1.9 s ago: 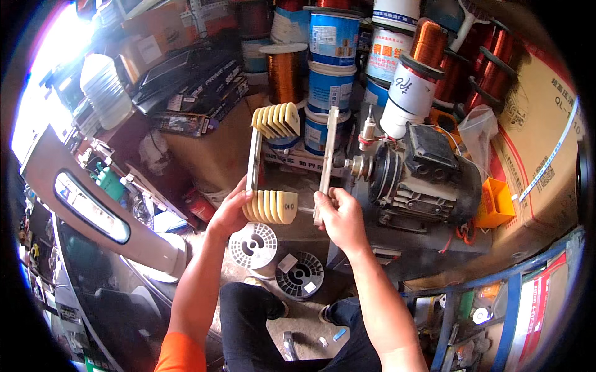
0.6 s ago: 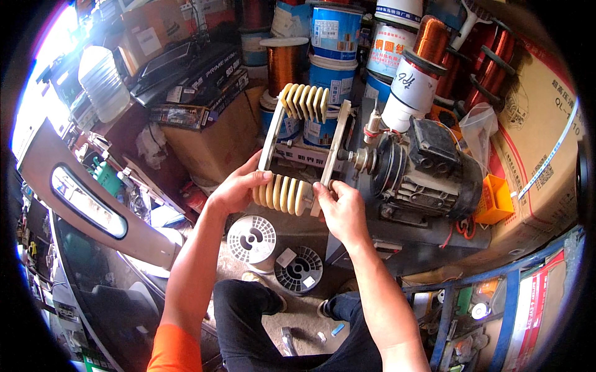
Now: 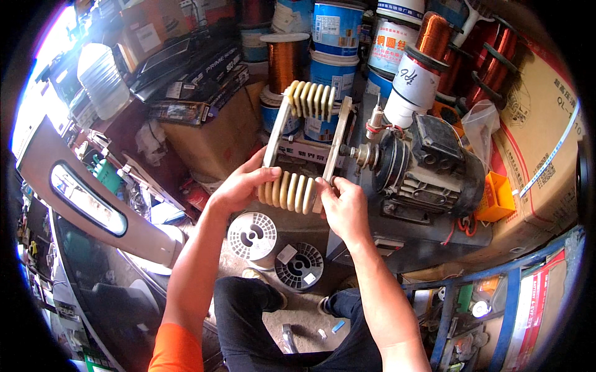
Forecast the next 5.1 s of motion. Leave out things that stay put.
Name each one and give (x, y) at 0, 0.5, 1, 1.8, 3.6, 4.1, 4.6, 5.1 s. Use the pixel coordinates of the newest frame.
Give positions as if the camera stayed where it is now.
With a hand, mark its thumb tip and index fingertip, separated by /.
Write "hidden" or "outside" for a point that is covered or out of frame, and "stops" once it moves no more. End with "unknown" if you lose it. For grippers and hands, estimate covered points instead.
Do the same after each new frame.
cream ribbed coil winding form: (302, 147) (302, 147) (304, 154) (305, 154) (307, 153) (199, 168) (198, 173) (215, 168)
gray foot pedal switch: hidden hidden (383, 275) (383, 275) (383, 275) (392, 277) (385, 274) (372, 291)
left hand: (277, 169)/(279, 148) (276, 173)/(278, 148) (281, 173)/(281, 149) (282, 170)/(282, 149) (278, 168)/(281, 147) (192, 179)/(189, 154) (218, 177)/(214, 155) (229, 174)/(230, 154)
right hand: (319, 181)/(328, 197) (325, 183)/(330, 188) (399, 322)/(401, 317) outside (428, 364)/(423, 370) (376, 289)/(380, 284) (373, 286)/(374, 279) (358, 305)/(358, 299)

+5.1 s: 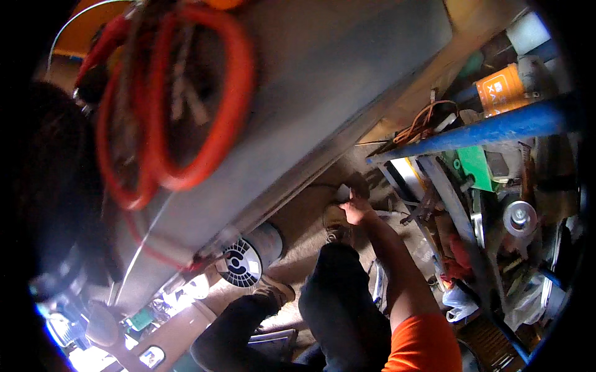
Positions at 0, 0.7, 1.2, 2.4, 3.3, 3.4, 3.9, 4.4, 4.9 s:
cream ribbed coil winding form: (102, 324) (72, 277) stops
left hand: (109, 310)/(96, 303) (98, 317)/(83, 274) (100, 322)/(85, 280) (104, 318)/(87, 274) (104, 319)/(87, 273) (103, 321)/(87, 274) (109, 320)/(88, 270) (110, 318)/(85, 273) (108, 322)/(84, 274)
right hand: (348, 213)/(343, 205) (319, 365)/(317, 349) (53, 249)/(31, 221) (44, 251)/(31, 223) (43, 253)/(30, 226) (43, 253)/(29, 226) stops

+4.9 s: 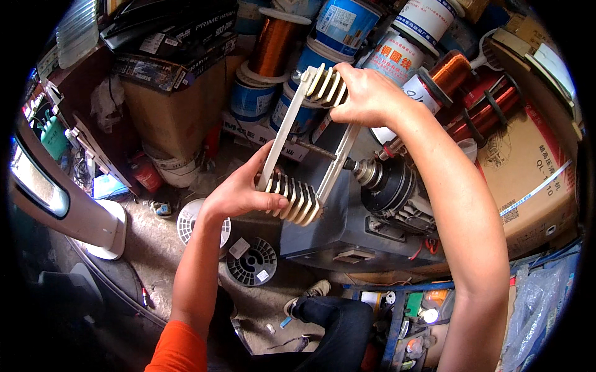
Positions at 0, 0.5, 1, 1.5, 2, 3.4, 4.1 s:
left hand: (287, 203)/(276, 141) (285, 201)/(274, 142) (279, 182)/(277, 143) (279, 167)/(285, 144) (282, 166)/(288, 144) (277, 133)/(282, 120) (280, 138)/(283, 127)
right hand: (340, 110)/(342, 72) (339, 109)/(341, 72) (319, 111)/(341, 76) (359, 88)/(365, 85) (303, 136)/(313, 136) (466, 241)/(462, 246) (435, 231)/(438, 239)

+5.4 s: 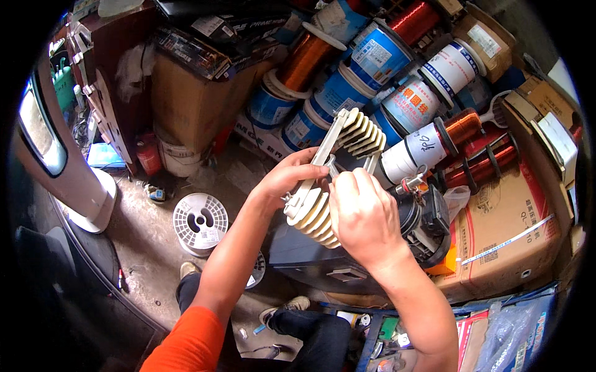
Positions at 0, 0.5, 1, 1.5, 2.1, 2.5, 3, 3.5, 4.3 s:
cream ribbed coil winding form: (337, 177) (335, 177) (335, 177) (345, 177) (363, 187) (355, 179) (358, 175) (352, 172) (353, 174)
small metal wrench: (333, 170) (332, 159) (342, 158) (364, 164) (430, 268) hidden hidden hidden hidden
left hand: (326, 171)/(333, 154) (326, 178)/(335, 152) (326, 179)/(334, 150) (325, 177)/(333, 154) (292, 177)/(299, 183) (273, 176)/(289, 182) (297, 221)/(297, 193) (297, 220)/(296, 194) (301, 208)/(293, 179)
right hand: (342, 191)/(345, 189) (338, 165)/(347, 162) (347, 154)/(352, 154) (381, 175)/(384, 169) (435, 276)/(435, 271) (431, 275)/(431, 273) (302, 240)/(323, 198) stops

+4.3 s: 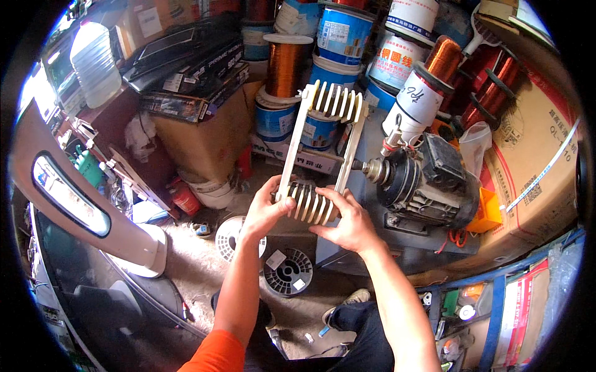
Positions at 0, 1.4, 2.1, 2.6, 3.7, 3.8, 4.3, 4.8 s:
cream ribbed coil winding form: (321, 153) (310, 167) (316, 159) (319, 161) (334, 163) stops
left hand: (296, 201)/(291, 177) (251, 178)/(283, 167) (266, 177)/(296, 183) (268, 176)/(294, 186) outside outside outside outside
right hand: (316, 230)/(322, 190) (332, 202)/(348, 147) (314, 231)/(327, 194) (313, 230)/(324, 194) (296, 368)/outside (297, 371)/outside outside (355, 358)/(349, 358)

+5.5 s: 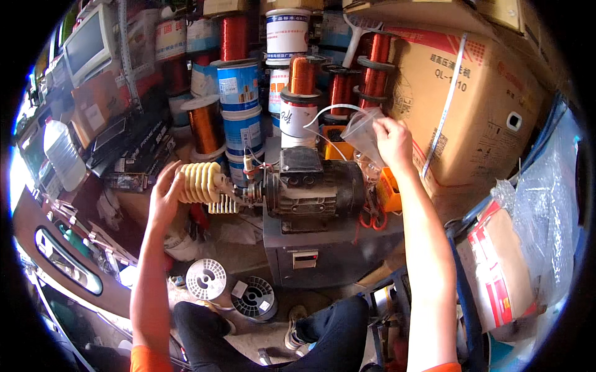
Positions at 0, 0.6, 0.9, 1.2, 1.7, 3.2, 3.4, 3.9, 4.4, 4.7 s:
cream ribbed coil winding form: (207, 188) (216, 200) (219, 196) (219, 196) (219, 196) (209, 196) (207, 196) (202, 207) (210, 186) (209, 185)
thin white plastic strip: (346, 106) (272, 249) (288, 316) (319, 310) (266, 287) (219, 261) (218, 261) (215, 237) (208, 253) (209, 249)
left hand: (177, 175)/(176, 163) (195, 245)/(197, 228) (167, 239)/(178, 243) (191, 254)/(204, 256) (278, 304)/(277, 301) (212, 246)/(200, 215) (212, 244)/(198, 213) (200, 222)/(190, 196) (195, 170)/(199, 165) (195, 169)/(199, 165)
right hand: (378, 126)/(378, 124) (273, 274)/(275, 273) (308, 322)/(312, 319) (357, 317)/(359, 316) (277, 293)/(273, 287) (220, 251)/(212, 255) (220, 250)/(213, 254) (218, 240)/(218, 241) (208, 209)/(206, 210) (210, 206)/(210, 212)

